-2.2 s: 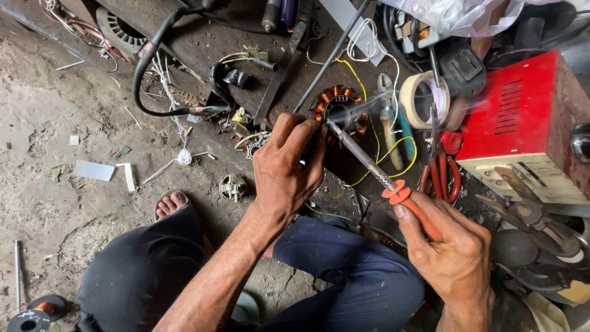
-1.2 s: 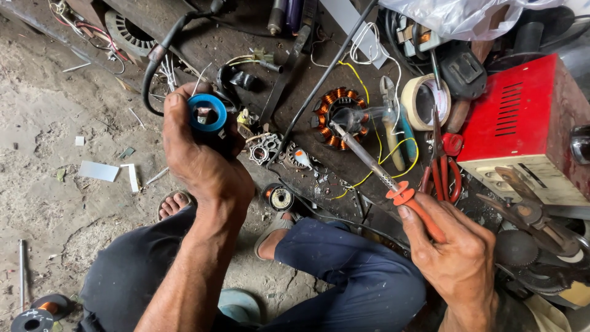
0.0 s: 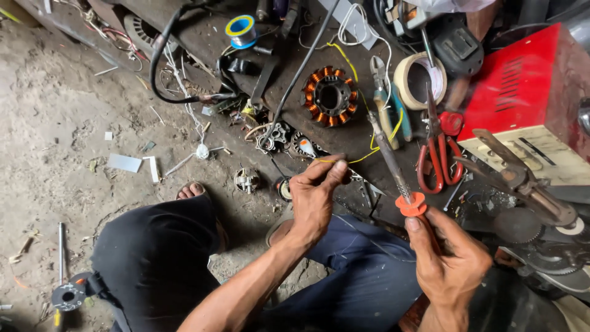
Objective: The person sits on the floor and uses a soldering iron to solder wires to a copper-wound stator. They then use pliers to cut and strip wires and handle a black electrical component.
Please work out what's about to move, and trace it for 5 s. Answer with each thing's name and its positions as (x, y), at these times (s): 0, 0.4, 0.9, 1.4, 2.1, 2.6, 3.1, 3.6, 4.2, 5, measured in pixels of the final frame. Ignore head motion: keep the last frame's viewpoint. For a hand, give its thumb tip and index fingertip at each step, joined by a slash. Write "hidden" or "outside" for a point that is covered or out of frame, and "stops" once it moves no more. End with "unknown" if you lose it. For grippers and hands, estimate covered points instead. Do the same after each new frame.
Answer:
orange-handled soldering iron: (410, 203) (403, 173) (372, 91) (394, 143) (391, 158) (386, 160) (390, 158) (391, 156) (395, 155) (398, 155)
thin yellow wire: (376, 149) (298, 166) (307, 119) (316, 95) (231, 124) (234, 122) (234, 115) (238, 117) (244, 119) (233, 125)
copper-wound stator: (330, 96) (330, 96) (331, 96) (333, 109) stops
left hand: (345, 166)/(346, 160) (297, 184)/(303, 197) (309, 133)/(321, 135) (309, 109)/(314, 105) (308, 106)/(312, 99) (309, 107)/(311, 99) (309, 107)/(311, 98) (313, 108)/(306, 106) (306, 114)/(317, 106) (300, 138)/(315, 114)
right hand: (416, 217)/(418, 206) (396, 191)/(403, 175) (359, 107)/(355, 90) (384, 158)/(381, 136) (390, 175)/(405, 159) (392, 171)/(393, 160) (396, 168)/(394, 158) (397, 165)/(394, 153) (404, 164)/(404, 155) (406, 165)/(410, 153)

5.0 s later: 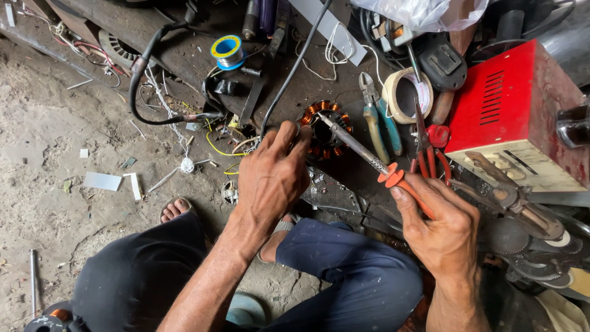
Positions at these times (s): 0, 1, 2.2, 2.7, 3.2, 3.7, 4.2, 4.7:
orange-handled soldering iron: (391, 175) (387, 176) (393, 180) (392, 179) (392, 177) (404, 168) (364, 157) (384, 162)
thin yellow wire: (221, 152) (228, 153) (229, 154) (239, 146) (236, 147) (321, 149) (328, 168) (326, 162)
left hand: (292, 159)/(306, 135) (292, 159)/(305, 132) (289, 142)/(302, 131) (288, 147)/(292, 129) (292, 138)/(294, 133) (305, 149)/(311, 153) (318, 167)/(319, 165) (312, 160)/(315, 169)
right hand: (400, 186)/(403, 174) (395, 183)/(394, 176) (401, 187)/(402, 183) (401, 185)/(402, 181) (400, 183)/(400, 178) (372, 183)/(374, 168) (348, 167)/(357, 179) (343, 169)/(350, 154)

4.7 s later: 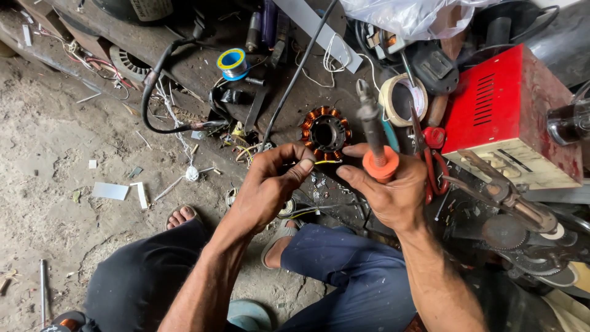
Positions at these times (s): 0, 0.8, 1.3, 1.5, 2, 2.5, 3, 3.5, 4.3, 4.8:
orange-handled soldering iron: (380, 161) (392, 179) stops
thin yellow wire: (324, 162) (310, 129) (223, 154) (229, 152) (226, 154) (221, 155) (221, 157) (229, 159) (229, 154) (227, 154)
left hand: (312, 160)/(314, 169) (297, 140)/(304, 134) (284, 148)/(302, 133) (280, 151)/(303, 134) (285, 145)/(302, 133) (284, 161)/(303, 138) (291, 154)/(304, 135) (285, 153)/(305, 135) (281, 152)/(303, 135) (282, 157)/(307, 137)
right hand: (341, 169)/(347, 155) (376, 193)/(381, 184) (388, 196)/(398, 182) (390, 191)/(394, 179) (392, 189)/(393, 179) (393, 189)/(396, 177) stops

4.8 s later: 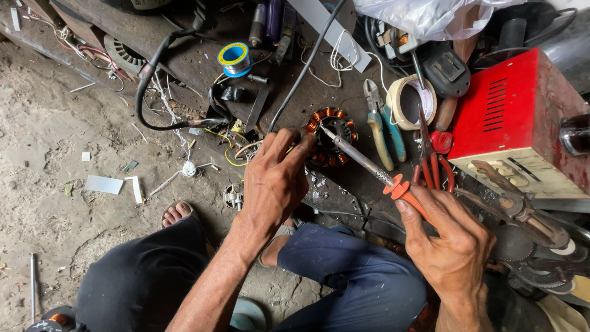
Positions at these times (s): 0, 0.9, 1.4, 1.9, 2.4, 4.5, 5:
orange-handled soldering iron: (396, 187) (401, 159) (402, 154) stops
thin yellow wire: (228, 155) (234, 155) (232, 155) (238, 155) (302, 143) (309, 139) (309, 139)
left hand: (286, 160)/(313, 140) (288, 156)/(311, 137) (285, 161)/(312, 137) (282, 160)/(312, 136) (298, 147)/(304, 127) outside (299, 131)/(291, 129)
right hand: (406, 197)/(409, 187) (411, 168)/(411, 161) (412, 162)/(414, 151) (417, 156)/(414, 146) (412, 157)/(414, 145) (421, 159)/(420, 148) (419, 158)/(415, 148)

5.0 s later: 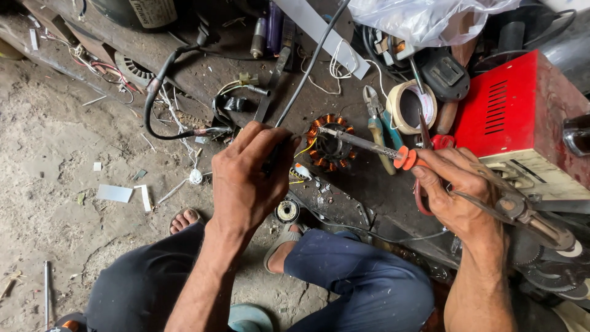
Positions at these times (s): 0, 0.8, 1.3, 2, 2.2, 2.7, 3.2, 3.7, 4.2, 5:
blue solder wire spool: hidden hidden hidden hidden hidden hidden (237, 128) (226, 216) hidden hidden
thin yellow wire: (303, 151) (303, 151) (303, 151) (303, 151) (303, 151) (303, 151) (314, 141) stops
left hand: (299, 140)/(291, 139) (294, 135)/(289, 133) (297, 135)/(291, 135) (299, 136)/(295, 137) (299, 136)/(295, 135) (301, 137)/(299, 135) (303, 147)/(308, 131) (283, 155)/(309, 145) (286, 157)/(312, 147) (288, 159)/(312, 147)

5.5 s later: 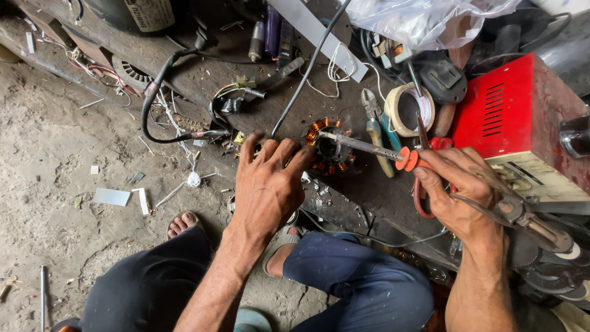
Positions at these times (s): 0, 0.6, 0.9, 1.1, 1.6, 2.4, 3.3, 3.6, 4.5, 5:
orange-handled soldering iron: (407, 159) (408, 159) (410, 158) (416, 158) (430, 167) (410, 181) stops
right hand: (421, 164)/(420, 154) (422, 163)/(421, 153) (423, 162)/(423, 151) (430, 163)/(427, 155) (442, 180)/(432, 167) (417, 196)/(421, 185) stops

